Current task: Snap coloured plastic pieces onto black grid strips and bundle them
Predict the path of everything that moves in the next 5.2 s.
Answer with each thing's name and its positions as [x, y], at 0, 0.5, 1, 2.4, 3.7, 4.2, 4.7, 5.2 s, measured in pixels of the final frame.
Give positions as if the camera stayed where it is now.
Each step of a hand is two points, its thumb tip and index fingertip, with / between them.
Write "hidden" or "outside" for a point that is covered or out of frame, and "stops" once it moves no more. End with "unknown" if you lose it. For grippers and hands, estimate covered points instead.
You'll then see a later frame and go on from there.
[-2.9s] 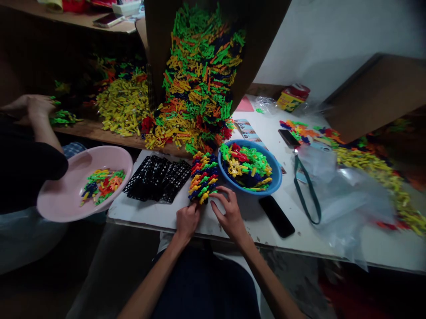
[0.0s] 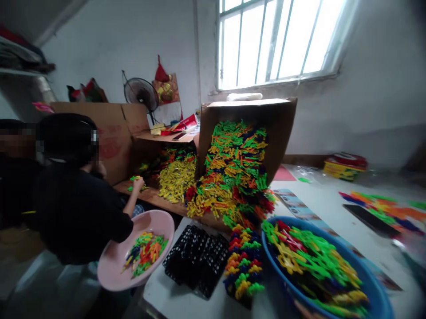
black grid strip filled with coloured pieces: hidden hidden [241, 263] [242, 259] [247, 279] outside outside outside

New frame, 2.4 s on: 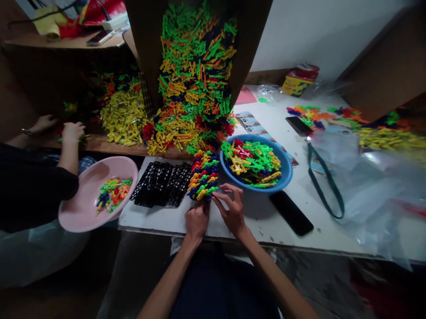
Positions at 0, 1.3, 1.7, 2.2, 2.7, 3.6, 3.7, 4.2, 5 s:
black grid strip filled with coloured pieces: [204, 175] [207, 187] [281, 232] [298, 198] [309, 174] stops
black grid strip: hidden hidden hidden hidden [179, 188] [220, 213] stops
green plastic piece: hidden hidden hidden hidden hidden [271, 165] [261, 179] [211, 185] [210, 182]
green plastic piece: hidden hidden hidden hidden hidden [231, 144] [226, 137] [194, 178] [190, 181]
left hand: [207, 203]/[204, 202] [197, 176]/[195, 167] [270, 216]/[260, 191] [300, 238]/[291, 217] [186, 193]/[178, 177] [231, 145]/[223, 142] [229, 141]/[223, 141] [197, 182]/[192, 176] [197, 187]/[194, 186]
right hand: [216, 198]/[212, 194] [221, 171]/[216, 162] [310, 215]/[274, 201] unknown

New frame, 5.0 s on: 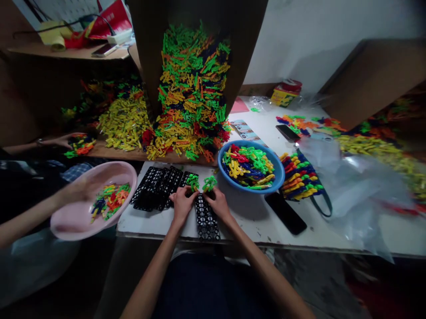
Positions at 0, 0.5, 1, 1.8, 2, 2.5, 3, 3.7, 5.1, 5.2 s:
black grid strip: [206, 216] [206, 218] [206, 217] [221, 221] [209, 219] [216, 217] [216, 217] [216, 217] [212, 218] [212, 218]
green plastic piece: [210, 183] [208, 188] [204, 187] [233, 199] [221, 190] [217, 187] [217, 187] [217, 187] [212, 190] [211, 190]
green plastic piece: [192, 182] [199, 189] [196, 187] [226, 199] [213, 190] [215, 186] [215, 186] [215, 186] [205, 191] [205, 191]
yellow plastic piece: hidden hidden hidden [248, 161] [259, 159] [218, 203] [213, 205] [226, 190] [219, 192] [218, 192]
dark blue plastic piece: hidden hidden hidden hidden hidden hidden hidden [193, 194] [200, 199] [200, 199]
left hand: [196, 190]/[193, 189] [195, 193]/[196, 191] [196, 193]/[198, 190] [220, 203]/[223, 201] [210, 196]/[213, 194] [204, 173]/[213, 165] unknown
right hand: [204, 193]/[205, 193] [203, 194]/[203, 194] [201, 195]/[199, 193] [242, 167]/[237, 162] [257, 162]/[255, 157] [213, 209]/[215, 204] [212, 212]/[210, 208] [219, 196]/[218, 192] [216, 201]/[214, 195] [217, 200]/[214, 194]

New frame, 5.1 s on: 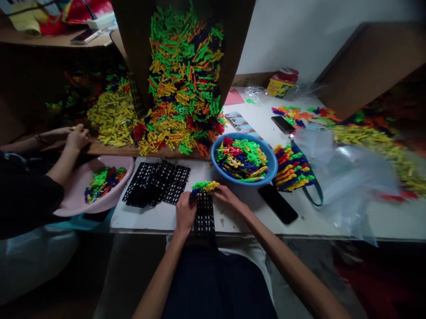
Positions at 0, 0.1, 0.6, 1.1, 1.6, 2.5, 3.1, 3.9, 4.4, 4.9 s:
black grid strip: [204, 213] [204, 213] [204, 213] [194, 216] [194, 216] [200, 214] stops
red plastic piece: hidden hidden hidden [231, 149] [208, 136] [207, 198] [204, 191] [203, 190] stops
dark blue plastic piece: hidden hidden hidden hidden [263, 158] [222, 199] [215, 195] [212, 193] stops
left hand: [196, 196]/[196, 197] [196, 197]/[196, 197] [193, 198]/[194, 194] [223, 150]/[228, 146] [217, 149]/[215, 151] [199, 200]/[201, 197] [202, 197]/[201, 195] [201, 197]/[201, 196] [202, 198]/[201, 200] [201, 197]/[198, 200]
right hand: [210, 195]/[207, 189] [210, 195]/[208, 188] [220, 194]/[215, 189] [234, 161]/[238, 151] [264, 149]/[258, 151] [215, 203]/[216, 199] [211, 199]/[209, 196] [211, 199]/[209, 199] [209, 198]/[208, 196] [209, 198]/[208, 195]

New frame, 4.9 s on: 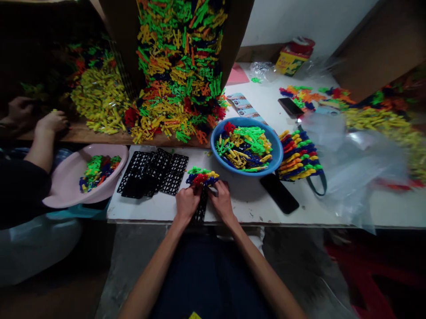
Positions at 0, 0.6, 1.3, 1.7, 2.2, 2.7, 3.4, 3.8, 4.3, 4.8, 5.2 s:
black grid strip: [202, 203] [201, 203] [201, 204] [200, 205] [195, 206] stops
yellow plastic piece: hidden hidden hidden hidden hidden [229, 133] [191, 184] [191, 183] [190, 184] [189, 182] [192, 179]
dark blue plastic piece: hidden hidden hidden hidden hidden [264, 135] [210, 186] [210, 197] [209, 203] stops
left hand: [200, 187]/[197, 190] [197, 188]/[197, 188] [197, 188]/[196, 188] [194, 190]/[195, 190] [218, 155]/[230, 146] [213, 143]/[210, 147] [191, 189]/[190, 191] [191, 187]/[189, 188] [192, 187]/[190, 188] [190, 186]/[189, 189] [192, 184]/[191, 186]
right hand: [208, 188]/[207, 185] [207, 187]/[206, 185] [208, 188]/[207, 187] [207, 187]/[206, 186] [246, 153]/[242, 153] [273, 138]/[273, 138] [204, 200]/[207, 194] [201, 199]/[201, 194] [200, 197]/[198, 195] stops

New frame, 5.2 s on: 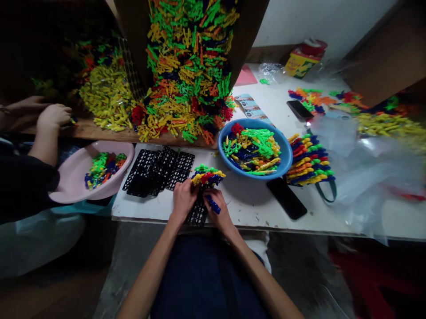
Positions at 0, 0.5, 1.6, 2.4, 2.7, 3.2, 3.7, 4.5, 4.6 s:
black grid strip: [198, 207] [198, 206] [198, 207] [202, 209] [203, 207] [204, 206] [204, 203] [198, 195] [198, 197]
dark blue plastic piece: [213, 204] [213, 204] [215, 199] [194, 196] [205, 186] [207, 183] [203, 183] [197, 184] [197, 184]
left hand: [198, 184]/[197, 186] [198, 184]/[196, 186] [198, 182]/[196, 182] [199, 197]/[199, 193] [200, 190]/[202, 184] [203, 188]/[202, 184] [205, 187]/[201, 183] [195, 194]/[191, 189] [194, 197]/[191, 190]
right hand: [205, 198]/[201, 196] [206, 198]/[200, 195] [205, 197]/[202, 192] [201, 212]/[201, 188] [222, 185]/[218, 175] [222, 182]/[218, 175] [205, 181]/[203, 178] [235, 170]/[239, 168] [240, 170]/[242, 169]

